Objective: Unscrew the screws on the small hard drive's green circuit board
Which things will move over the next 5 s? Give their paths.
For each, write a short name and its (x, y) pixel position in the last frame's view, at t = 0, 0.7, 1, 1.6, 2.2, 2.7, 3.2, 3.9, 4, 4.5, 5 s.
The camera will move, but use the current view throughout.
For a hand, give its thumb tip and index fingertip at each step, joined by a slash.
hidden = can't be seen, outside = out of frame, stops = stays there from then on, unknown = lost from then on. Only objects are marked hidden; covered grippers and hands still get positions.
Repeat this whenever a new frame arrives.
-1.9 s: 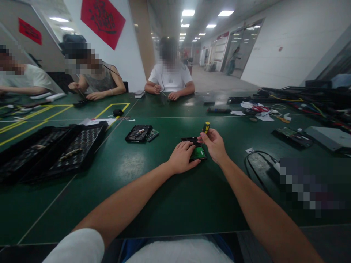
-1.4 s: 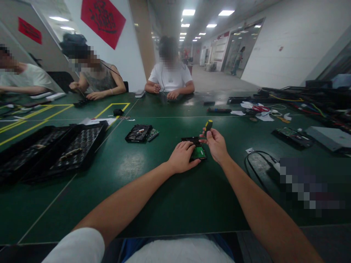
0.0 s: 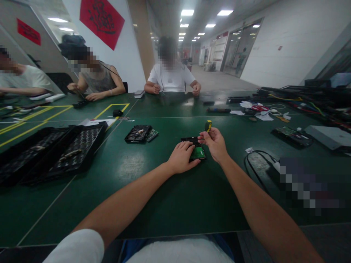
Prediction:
right hand: (204, 132)/(206, 130) (205, 131)/(207, 129) (206, 131)/(204, 129) (201, 134)/(205, 131) (202, 133)/(202, 127) (202, 135)/(214, 118) (205, 134)/(211, 118) stops

